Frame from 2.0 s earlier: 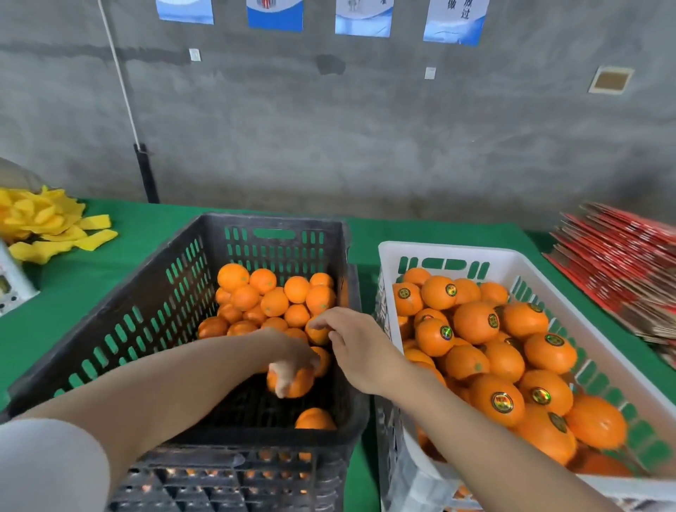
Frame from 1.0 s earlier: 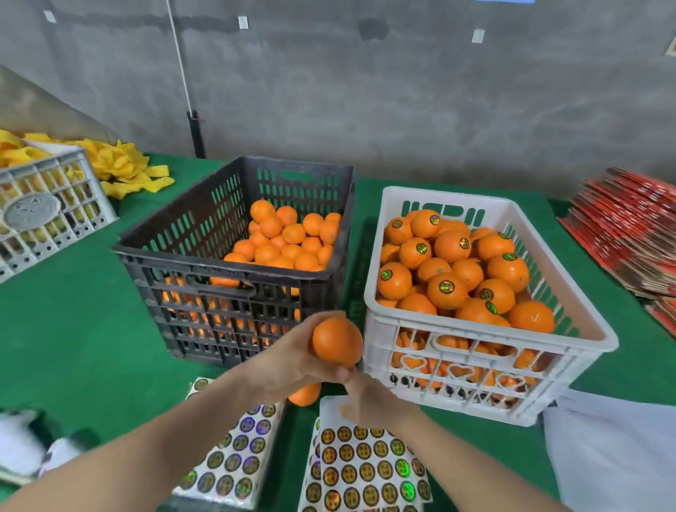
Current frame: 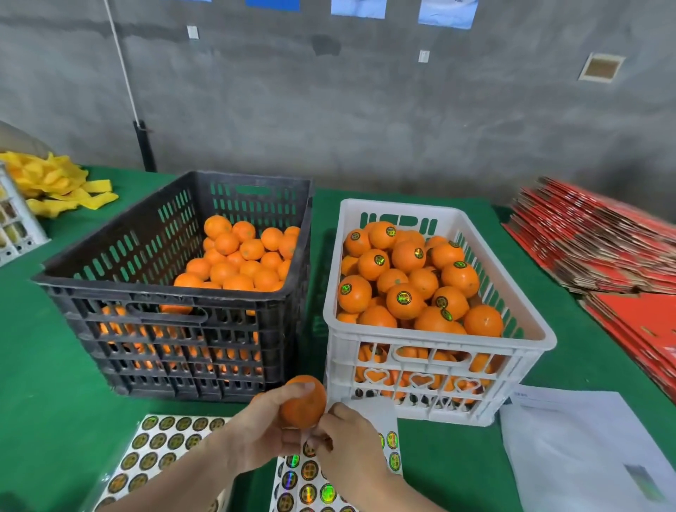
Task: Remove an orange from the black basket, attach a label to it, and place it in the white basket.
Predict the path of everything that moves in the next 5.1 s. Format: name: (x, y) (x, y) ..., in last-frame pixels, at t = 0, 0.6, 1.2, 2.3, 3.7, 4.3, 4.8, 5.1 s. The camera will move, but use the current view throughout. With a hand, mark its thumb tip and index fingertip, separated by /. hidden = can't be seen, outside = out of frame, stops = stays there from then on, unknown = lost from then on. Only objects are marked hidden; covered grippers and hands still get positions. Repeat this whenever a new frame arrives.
orange: (302, 401) (293, 397) (295, 408) (313, 371) hidden (398, 253) stops
orange: hidden hidden hidden hidden hidden hidden (240, 203) (249, 243)
round holographic sticker: hidden (306, 445) (304, 454) (320, 376) hidden (404, 252) stops
left hand: (314, 394)/(318, 408) (305, 387)/(309, 408) (308, 398)/(308, 413) (313, 364)/(322, 357) (215, 236)/(231, 234) unknown
right hand: (307, 427)/(309, 424) (301, 437)/(303, 429) (307, 447)/(307, 457) (319, 366)/(319, 372) (374, 247)/(391, 214) (258, 257)/(248, 224) (273, 231)/(264, 219) (314, 323)/(309, 321)

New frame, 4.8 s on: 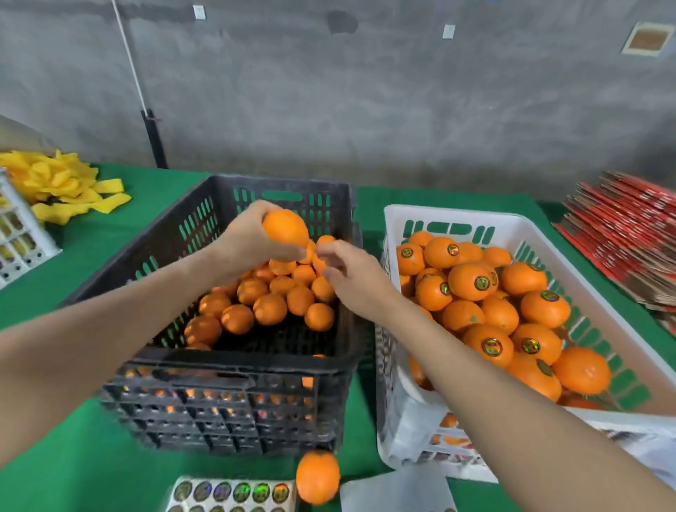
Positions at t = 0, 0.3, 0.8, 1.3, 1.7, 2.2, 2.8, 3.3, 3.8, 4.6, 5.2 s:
orange: (285, 229) (325, 314) (370, 508) (371, 496) (366, 496) (371, 495) (397, 487) (399, 473) (423, 469) (556, 312) (537, 317)
white sheet of round stickers: (399, 494) (399, 494) outside outside outside outside stops
round holographic sticker: hidden hidden hidden outside outside (428, 450) (429, 423) (433, 477) (441, 494) (570, 317) (543, 316)
left hand: (309, 256)/(290, 213) (372, 373)/(333, 275) outside/(374, 486) (400, 497)/(388, 481) (388, 483)/(381, 488) outside/(382, 461) (379, 452)/(404, 469) (403, 511)/(408, 430) outside/(437, 418) (459, 335)/(463, 325) (410, 310)/(426, 305)
right hand: (326, 265)/(314, 248) (406, 412)/(400, 411) (387, 473)/(370, 457) outside outside (412, 501)/(422, 461) outside/(425, 428) (429, 467)/(421, 466) (430, 471)/(441, 483) (537, 332)/(564, 286) (449, 276)/(441, 251)

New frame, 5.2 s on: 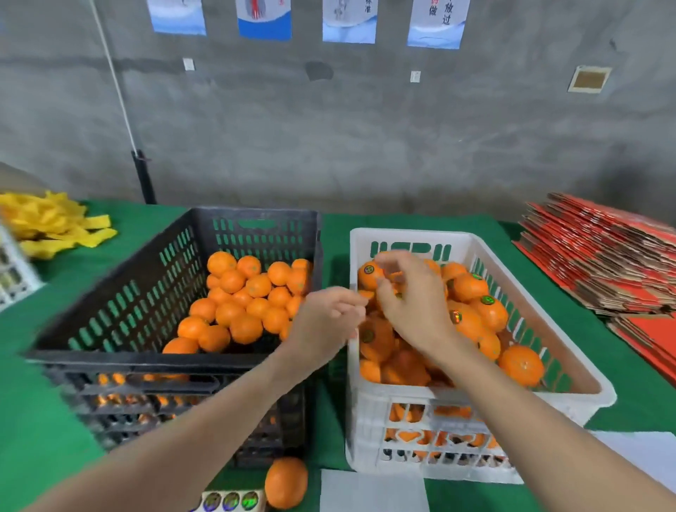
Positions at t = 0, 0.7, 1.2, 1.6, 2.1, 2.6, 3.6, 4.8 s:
orange: (471, 316) (457, 322) stops
orange: hidden hidden (247, 280) (243, 292) (329, 484) (356, 498) outside (357, 473)
white sheet of round stickers: (373, 494) (373, 494) (373, 494) (373, 494) (373, 494) outside outside outside
round holographic sticker: (471, 314) (451, 316) stops
round holographic sticker: hidden hidden hidden hidden hidden hidden (385, 501) (371, 492)
right hand: (382, 280)/(374, 260) (258, 295)/(250, 257) (265, 282)/(252, 259) (294, 308)/(279, 289) (381, 510)/outside outside (393, 508)/outside (358, 482)/(372, 420)

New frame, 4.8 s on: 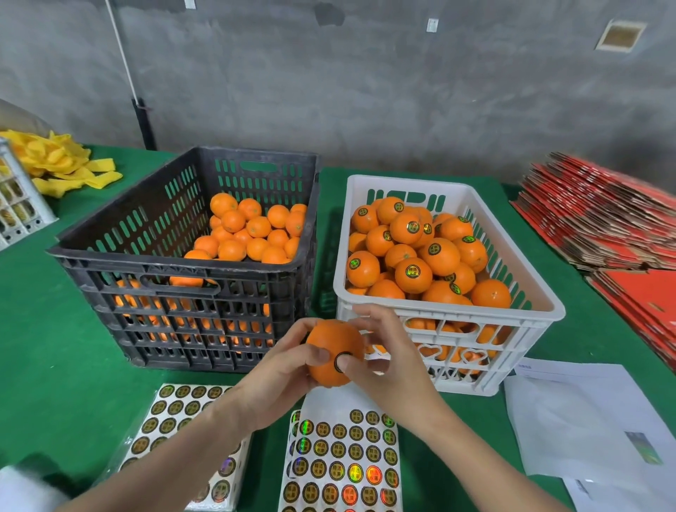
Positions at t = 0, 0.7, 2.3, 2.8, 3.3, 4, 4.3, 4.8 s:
orange: (335, 353) (375, 227) (366, 215) stops
orange: hidden hidden hidden hidden (250, 228) (309, 351) (315, 364) (312, 363)
round holographic sticker: (344, 362) (390, 234) hidden hidden hidden hidden hidden hidden
left hand: (332, 362)/(338, 331) (289, 226)/(294, 227) (292, 225)/(293, 213) unknown
right hand: (335, 356)/(349, 309) (352, 242)/(379, 199) (284, 222)/(272, 188) (282, 221)/(277, 204) (263, 230)/(243, 195) (340, 385)/(344, 374) (333, 399)/(331, 370) (340, 389)/(331, 366)

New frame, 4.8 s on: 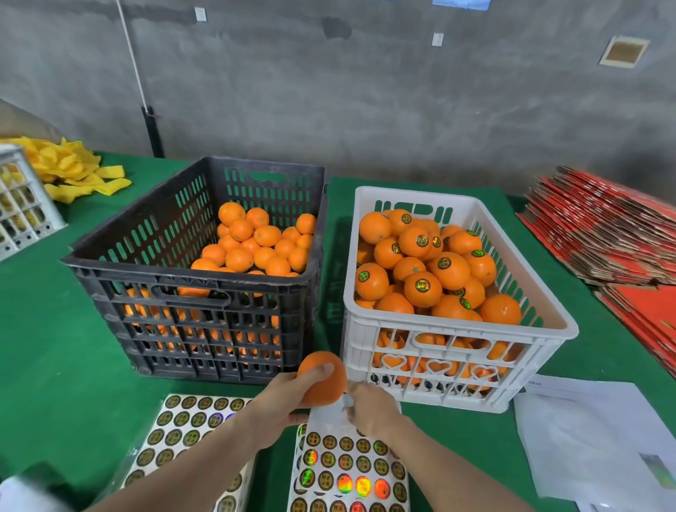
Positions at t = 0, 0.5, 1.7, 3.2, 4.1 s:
orange: (321, 378) (320, 376) (310, 368) (328, 377) (381, 288)
white sheet of round stickers: (354, 449) (342, 447) (326, 418) (356, 445) (343, 387)
round holographic sticker: hidden hidden (348, 403) (337, 376) (392, 280)
left hand: (332, 367)/(316, 374) (328, 367)/(319, 377) (319, 376)/(329, 375) (330, 381)/(357, 377) (325, 361)/(336, 348)
right hand: (347, 404)/(338, 379) (348, 392)/(340, 398) (352, 401)/(350, 403) (334, 364)/(342, 339) (374, 304)/(377, 264)

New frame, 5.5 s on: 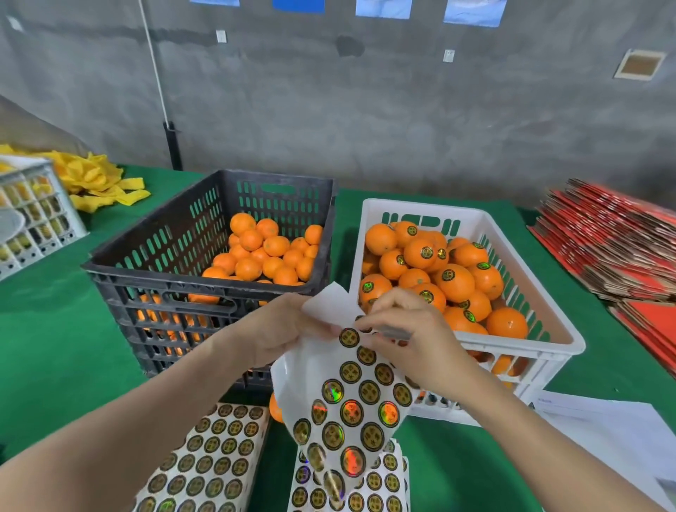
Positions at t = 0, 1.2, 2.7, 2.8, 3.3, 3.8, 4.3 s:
orange: hidden hidden (260, 214) (264, 218) (317, 244) (340, 264) (471, 276)
white sheet of round stickers: (340, 391) (308, 423) stops
round holographic sticker: (363, 324) (308, 255) (298, 219) (292, 224) (329, 249) (346, 268) (484, 280)
left hand: (334, 337)/(345, 330) (280, 264)/(285, 275) (263, 239)/(270, 198) (268, 212)/(272, 195) (317, 228)/(337, 229) (340, 246)/(354, 246) (380, 236)/(399, 262)
right hand: (359, 340)/(353, 327) (311, 260)/(311, 257) (300, 219)/(294, 220) (294, 223)/(288, 227) (331, 244)/(328, 250) (345, 259)/(367, 217) (451, 289)/(475, 248)

